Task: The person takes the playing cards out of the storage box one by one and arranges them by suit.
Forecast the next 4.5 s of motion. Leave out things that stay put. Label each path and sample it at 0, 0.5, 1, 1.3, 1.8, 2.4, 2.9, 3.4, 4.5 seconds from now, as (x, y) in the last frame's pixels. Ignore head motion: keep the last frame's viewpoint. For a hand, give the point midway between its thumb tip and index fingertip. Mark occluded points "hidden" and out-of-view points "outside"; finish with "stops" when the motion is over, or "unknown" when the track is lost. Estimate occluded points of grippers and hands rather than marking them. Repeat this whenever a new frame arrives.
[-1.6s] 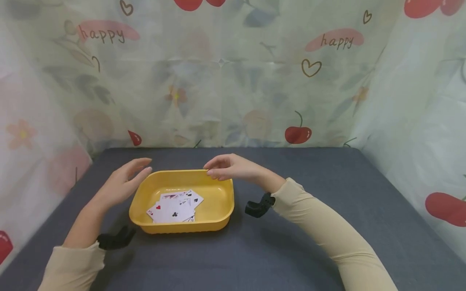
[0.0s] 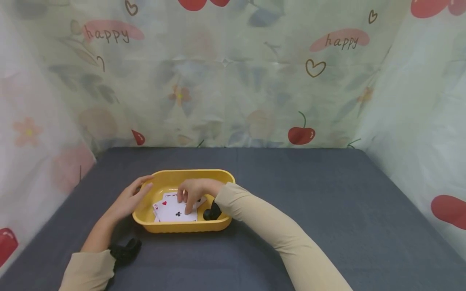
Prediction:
ace of clubs card: (178, 213) (181, 200) (201, 174) (221, 162) (247, 164) (246, 170) (246, 174) stops
right hand: (186, 205) (189, 191) (208, 168) (229, 156) (250, 161) (251, 167) (253, 163) (215, 161) (177, 199)

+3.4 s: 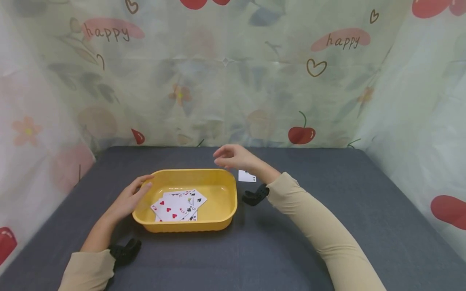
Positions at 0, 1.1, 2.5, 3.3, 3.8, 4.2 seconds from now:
three of hearts card: (168, 209) (168, 209) (178, 198) (209, 171) (239, 163) (266, 167)
right hand: (216, 160) (178, 198) (186, 190) (215, 167) (245, 162) (270, 165)

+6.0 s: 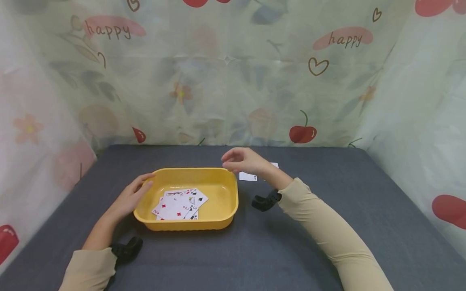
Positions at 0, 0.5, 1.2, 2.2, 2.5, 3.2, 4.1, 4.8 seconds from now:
two of diamonds card: (171, 209) (171, 209) (171, 209) (174, 207) (180, 191) (214, 173) (273, 161) (296, 169)
right hand: (224, 163) (188, 180) (178, 198) (186, 200) (191, 187) (224, 170) (280, 162) (302, 168)

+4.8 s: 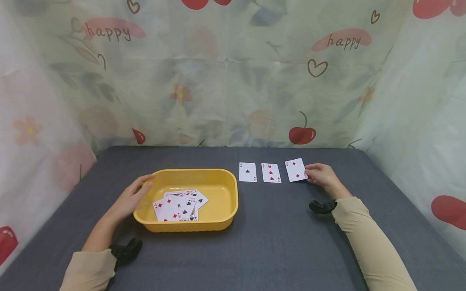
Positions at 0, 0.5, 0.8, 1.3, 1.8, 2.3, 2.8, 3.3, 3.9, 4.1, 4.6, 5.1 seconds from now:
four of diamonds card: (167, 210) (167, 210) (167, 210) (167, 210) (167, 210) (167, 210) (167, 210) (167, 210) (169, 211) (169, 209) (176, 194) (206, 182)
right hand: (302, 169) (300, 171) (298, 172) (293, 165) (245, 161) (197, 170) (177, 183) (173, 197) (177, 200) (179, 198) (186, 178) (212, 165)

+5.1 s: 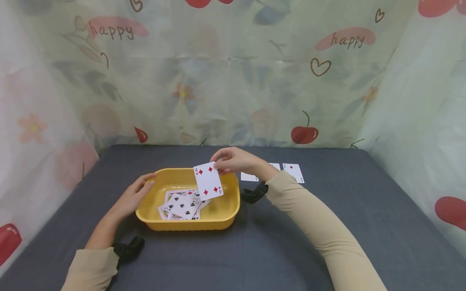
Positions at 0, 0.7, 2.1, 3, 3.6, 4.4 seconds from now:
four of diamonds card: (208, 181) (262, 175) (302, 196) stops
right hand: (214, 165) (265, 160) (303, 183) (263, 168) (210, 170) (184, 193)

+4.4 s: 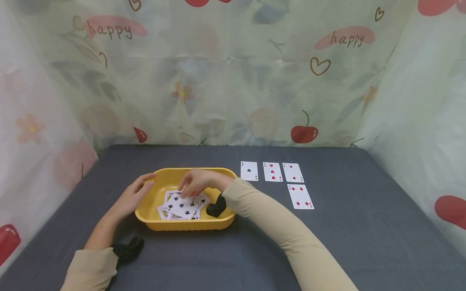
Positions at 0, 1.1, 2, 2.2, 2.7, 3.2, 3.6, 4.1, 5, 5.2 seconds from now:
five of spades card: (181, 205) (183, 204) (201, 180) (210, 177) (243, 168) (285, 163) (308, 166) (316, 171) (314, 177) (314, 177)
right hand: (184, 192) (192, 197) (209, 173) (219, 169) (252, 163) (292, 160) (314, 164) (322, 168) (298, 159) (279, 157)

